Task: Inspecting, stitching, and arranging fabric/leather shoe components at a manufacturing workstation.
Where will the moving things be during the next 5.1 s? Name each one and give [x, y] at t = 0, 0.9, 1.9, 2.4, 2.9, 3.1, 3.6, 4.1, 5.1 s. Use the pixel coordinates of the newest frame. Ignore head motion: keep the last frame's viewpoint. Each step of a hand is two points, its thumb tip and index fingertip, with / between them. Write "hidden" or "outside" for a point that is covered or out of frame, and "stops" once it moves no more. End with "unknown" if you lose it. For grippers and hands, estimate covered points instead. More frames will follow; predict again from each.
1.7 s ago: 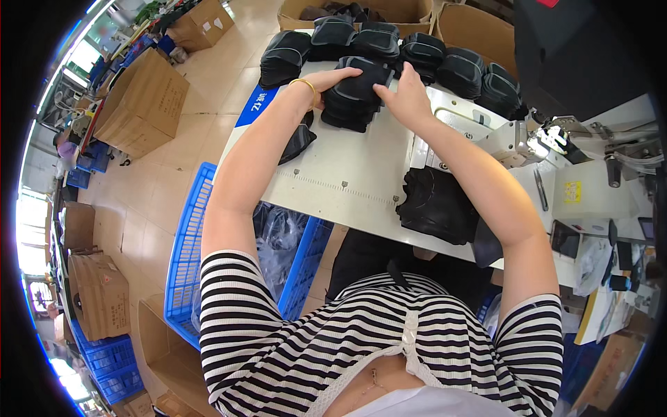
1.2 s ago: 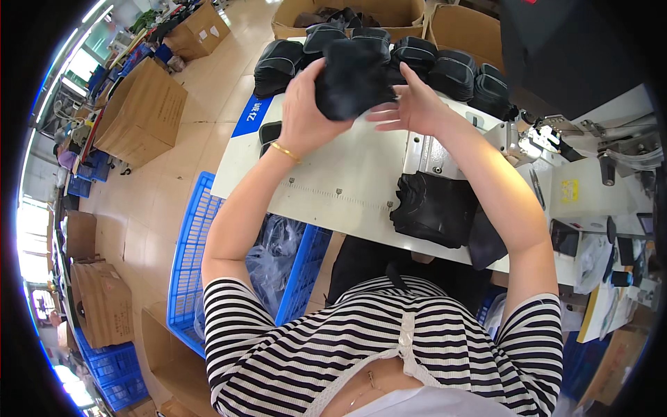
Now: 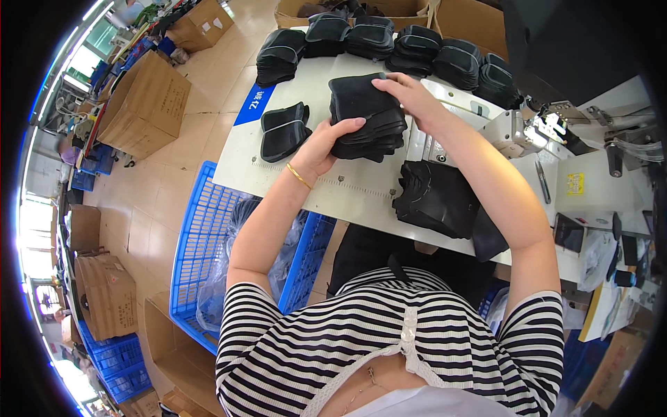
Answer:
thick stack of black leather pieces: [367, 117] [376, 114] [561, 231] [550, 265] [547, 268] [547, 268] [544, 266] [542, 269] [541, 261]
rounded black leather piece: [489, 236] [489, 236] [489, 236] [487, 233] [513, 227] [524, 215] [511, 218] [512, 237] [537, 243]
left hand: [360, 119]/[367, 119] [360, 132]/[354, 107] [489, 233]/[513, 222] [487, 215]/[502, 211] [513, 209]/[518, 206] [526, 198]/[528, 196] [506, 197]/[514, 197] [506, 208]/[513, 206] [536, 215]/[534, 216]
right hand: [374, 87]/[373, 84] [395, 92]/[401, 75] [586, 242]/[575, 228] [570, 280]/[562, 263] [569, 284]/[561, 268] [568, 284]/[561, 267] [566, 278]/[557, 263] [566, 279]/[558, 263] [570, 278]/[567, 226]

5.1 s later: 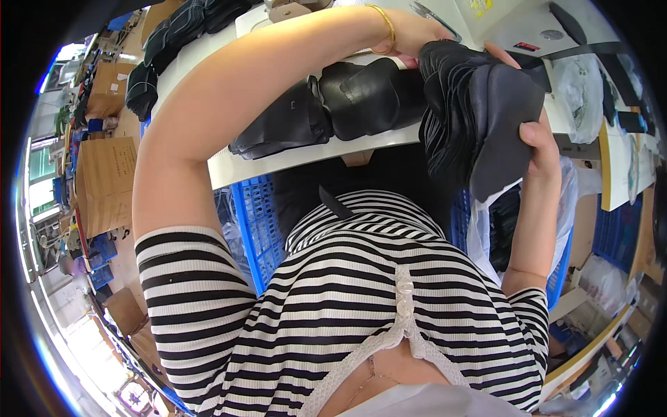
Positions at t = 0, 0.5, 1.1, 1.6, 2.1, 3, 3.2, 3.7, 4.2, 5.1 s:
thick stack of black leather pieces: [479, 117] [461, 100] [500, 104] [498, 100] [398, 83] [316, 90] stops
rounded black leather piece: [401, 96] [401, 96] [394, 101] [412, 62] [289, 88] hidden hidden hidden hidden hidden
glossy black leather panel: hidden hidden hidden hidden hidden [268, 110] [273, 106] [275, 103] [253, 107] [264, 106]
glossy curved black leather piece: hidden hidden hidden hidden hidden [350, 79] [350, 79] [345, 74] [337, 84] [332, 85]
left hand: [446, 62]/[445, 66] [486, 56]/[472, 62] [402, 85]/[409, 76] [394, 67]/[393, 50] [351, 82]/[379, 42] [266, 105]/[244, 74] [283, 103]/[267, 80] [282, 103]/[267, 78] [248, 86]/[240, 83] [265, 75]/[261, 77]
right hand: [523, 125]/[489, 53] [476, 109]/[483, 44] [528, 113]/[515, 77] [549, 114]/[519, 82] [459, 47]/[425, 42] [367, 59]/[403, 23] [356, 76]/[378, 40] [379, 61]/[388, 50] [358, 51]/[362, 51] [363, 50]/[362, 48]

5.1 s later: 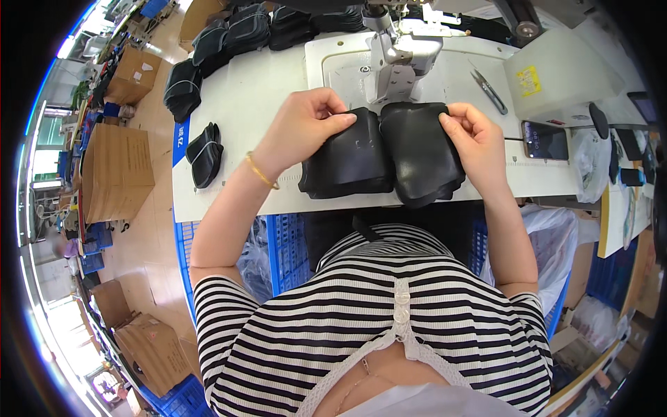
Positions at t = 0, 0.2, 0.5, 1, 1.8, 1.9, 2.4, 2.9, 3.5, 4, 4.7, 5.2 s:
stack of black leather panels: [346, 158] [346, 158] [344, 158] [332, 184] [340, 161] [354, 163] stops
glossy curved black leather piece: [420, 149] [421, 151] [421, 151] [421, 151] [421, 151] [421, 151] [428, 148] [441, 118] [424, 155] [432, 169] hidden hidden
matte black panel with gray edge: hidden hidden hidden hidden [343, 153] [343, 153] [355, 150] [356, 147] [384, 147] [392, 152] [377, 135] [378, 131]
left hand: [352, 119]/[346, 119] [355, 117]/[342, 99] [356, 145]/[333, 139] [338, 198]/[340, 157] [348, 205]/[357, 171] [341, 194]/[338, 157] [358, 140]/[352, 116] [360, 133]/[364, 127] [383, 111]/[381, 102] [400, 115]/[399, 99] [373, 90]/[371, 83] [372, 87]/[373, 76]
right hand: [443, 119]/[440, 116] [454, 117]/[458, 108] [380, 220]/[363, 218] [367, 198]/[349, 201] [472, 170]/[471, 151] [467, 147]/[476, 120] [440, 139]/[457, 116] [478, 120]/[479, 103] [417, 130]/[408, 115] [418, 120]/[419, 117] [413, 146]/[418, 132] [417, 140]/[417, 134]

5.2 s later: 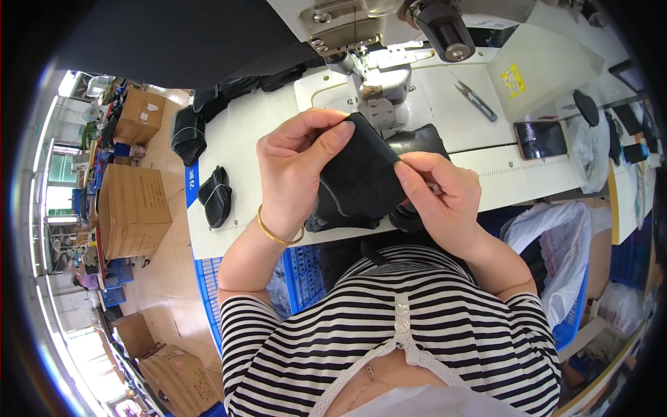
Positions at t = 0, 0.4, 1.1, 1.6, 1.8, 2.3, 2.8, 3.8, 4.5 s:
matte black panel with gray edge: [361, 168] [352, 162] [348, 126] [347, 128] [346, 129] [345, 123] [345, 122] [335, 115] [352, 102]
left hand: [345, 129]/[345, 118] [348, 120]/[347, 112] [350, 82]/[346, 76] [348, 82]/[333, 72] [344, 76]/[340, 66] [342, 81]/[346, 76] [346, 84]/[346, 77] [333, 70]/[340, 61] [368, 127]/[359, 99]
right hand: [398, 171]/[398, 165] [391, 168]/[388, 163] [391, 126]/[383, 127] [389, 129]/[384, 127] [389, 125]/[382, 124] [393, 134]/[382, 139] [394, 136]/[383, 142] [387, 117]/[372, 125] [385, 113]/[375, 111]

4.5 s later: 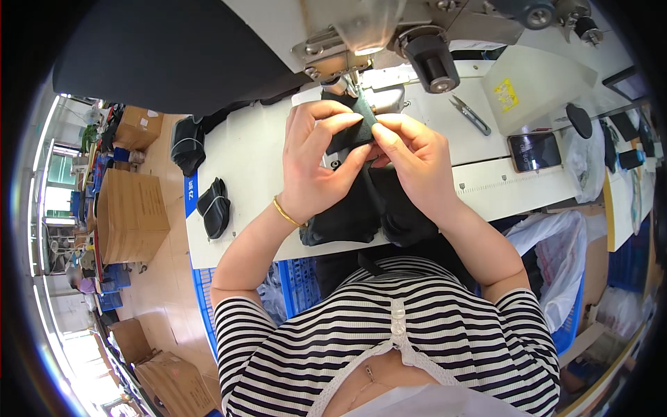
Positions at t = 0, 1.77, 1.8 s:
left hand: [363, 144]/[354, 117] [354, 150]/[367, 135] [355, 153]/[367, 135]
right hand: [379, 131]/[370, 129] [385, 133]/[376, 144] [385, 133]/[377, 143]

